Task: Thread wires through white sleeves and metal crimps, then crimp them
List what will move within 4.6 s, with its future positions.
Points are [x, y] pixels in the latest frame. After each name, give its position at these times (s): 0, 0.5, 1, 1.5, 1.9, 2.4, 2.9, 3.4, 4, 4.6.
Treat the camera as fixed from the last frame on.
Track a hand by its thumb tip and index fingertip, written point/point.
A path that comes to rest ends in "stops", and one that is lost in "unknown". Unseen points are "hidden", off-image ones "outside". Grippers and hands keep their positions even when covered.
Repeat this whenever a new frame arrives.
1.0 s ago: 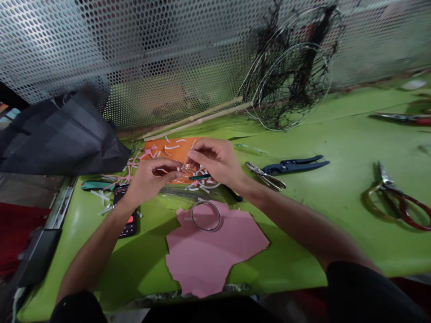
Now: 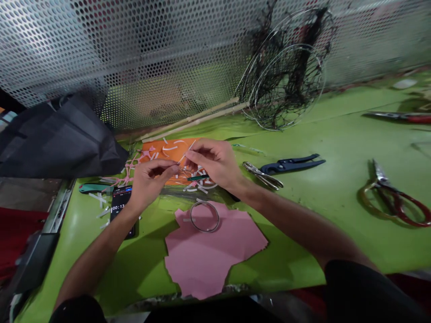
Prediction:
left hand: [181, 169]/[178, 167] [180, 170]/[178, 166] [175, 168]/[175, 167] [176, 170]/[176, 168] [176, 170]/[175, 169] [177, 171]/[177, 171] [176, 171]/[177, 170] [178, 173]/[178, 171] [187, 181]/[185, 177] [188, 180]/[186, 173]
right hand: [183, 153]/[188, 162] [185, 153]/[190, 162] [184, 155]/[189, 156] [187, 152]/[192, 156] [189, 151]/[195, 158] [189, 152]/[194, 157] [189, 153]/[194, 158] [191, 154]/[197, 159] [191, 151]/[198, 156] [189, 152]/[199, 156]

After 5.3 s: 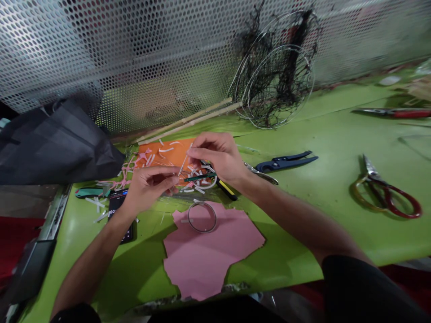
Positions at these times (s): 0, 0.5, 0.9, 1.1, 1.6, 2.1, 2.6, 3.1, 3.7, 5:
left hand: [182, 181]/[182, 173] [180, 181]/[182, 168] [180, 183]/[184, 168] [181, 184]/[184, 169] [181, 184]/[183, 172] [184, 185]/[184, 177] [184, 190]/[184, 173] [182, 181]/[180, 173] [181, 180]/[179, 173] [177, 174]/[177, 177]
right hand: [184, 152]/[193, 158] [184, 153]/[193, 157] [184, 153]/[193, 158] [184, 153]/[193, 158] [183, 156]/[193, 159] [182, 154]/[190, 157] [188, 148]/[194, 152] [196, 139]/[202, 145] stops

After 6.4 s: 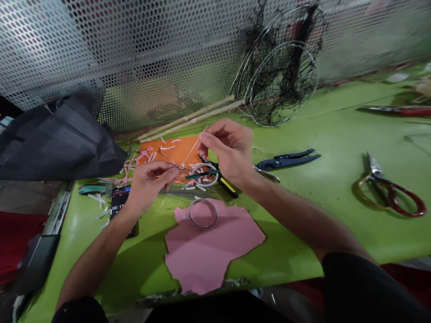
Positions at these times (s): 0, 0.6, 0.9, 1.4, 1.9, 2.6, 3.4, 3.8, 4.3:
right hand: [200, 135]/[205, 142] [198, 135]/[204, 143] [198, 136]/[204, 142] [198, 135]/[204, 142] [198, 136]/[203, 143] [199, 135]/[204, 143] [197, 133]/[201, 138] [197, 133]/[200, 139] [181, 153]/[186, 155]

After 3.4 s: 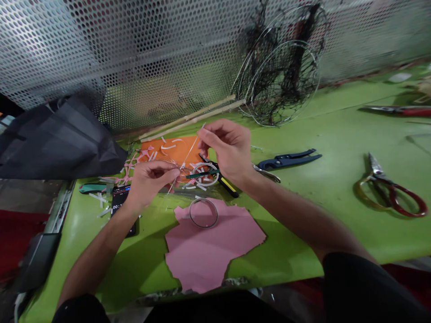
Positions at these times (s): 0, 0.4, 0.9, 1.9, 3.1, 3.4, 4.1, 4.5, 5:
right hand: [198, 132]/[201, 138] [198, 132]/[201, 138] [181, 152]/[186, 155] [177, 162]/[183, 160] stops

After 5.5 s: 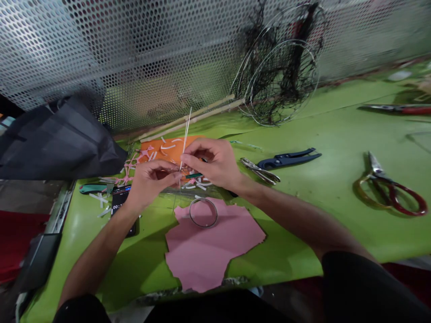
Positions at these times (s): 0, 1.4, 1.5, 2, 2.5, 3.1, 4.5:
right hand: [176, 162]/[185, 162] [182, 154]/[187, 151] [182, 155]/[189, 151] [181, 155]/[189, 152] [183, 153]/[190, 152] [180, 158]/[186, 157] [186, 144]/[192, 146]

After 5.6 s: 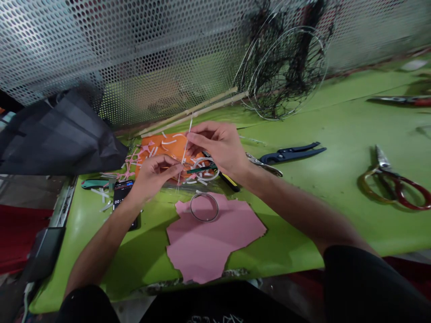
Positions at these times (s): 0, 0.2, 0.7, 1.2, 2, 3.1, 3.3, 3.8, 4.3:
left hand: [187, 168]/[178, 170] [188, 168]/[179, 169] [186, 167]/[181, 164] [186, 168]/[181, 168] [183, 162]/[178, 164] [183, 164]/[179, 166] [183, 165]/[180, 167] [189, 173]/[185, 170] [191, 181]/[188, 166]
right hand: [185, 135]/[189, 138] [185, 136]/[188, 137] [187, 134]/[190, 136] [186, 137]/[189, 138] [177, 156]/[180, 147] [180, 152]/[181, 145] [180, 154]/[181, 146] [187, 135]/[194, 135] [188, 133]/[196, 131]

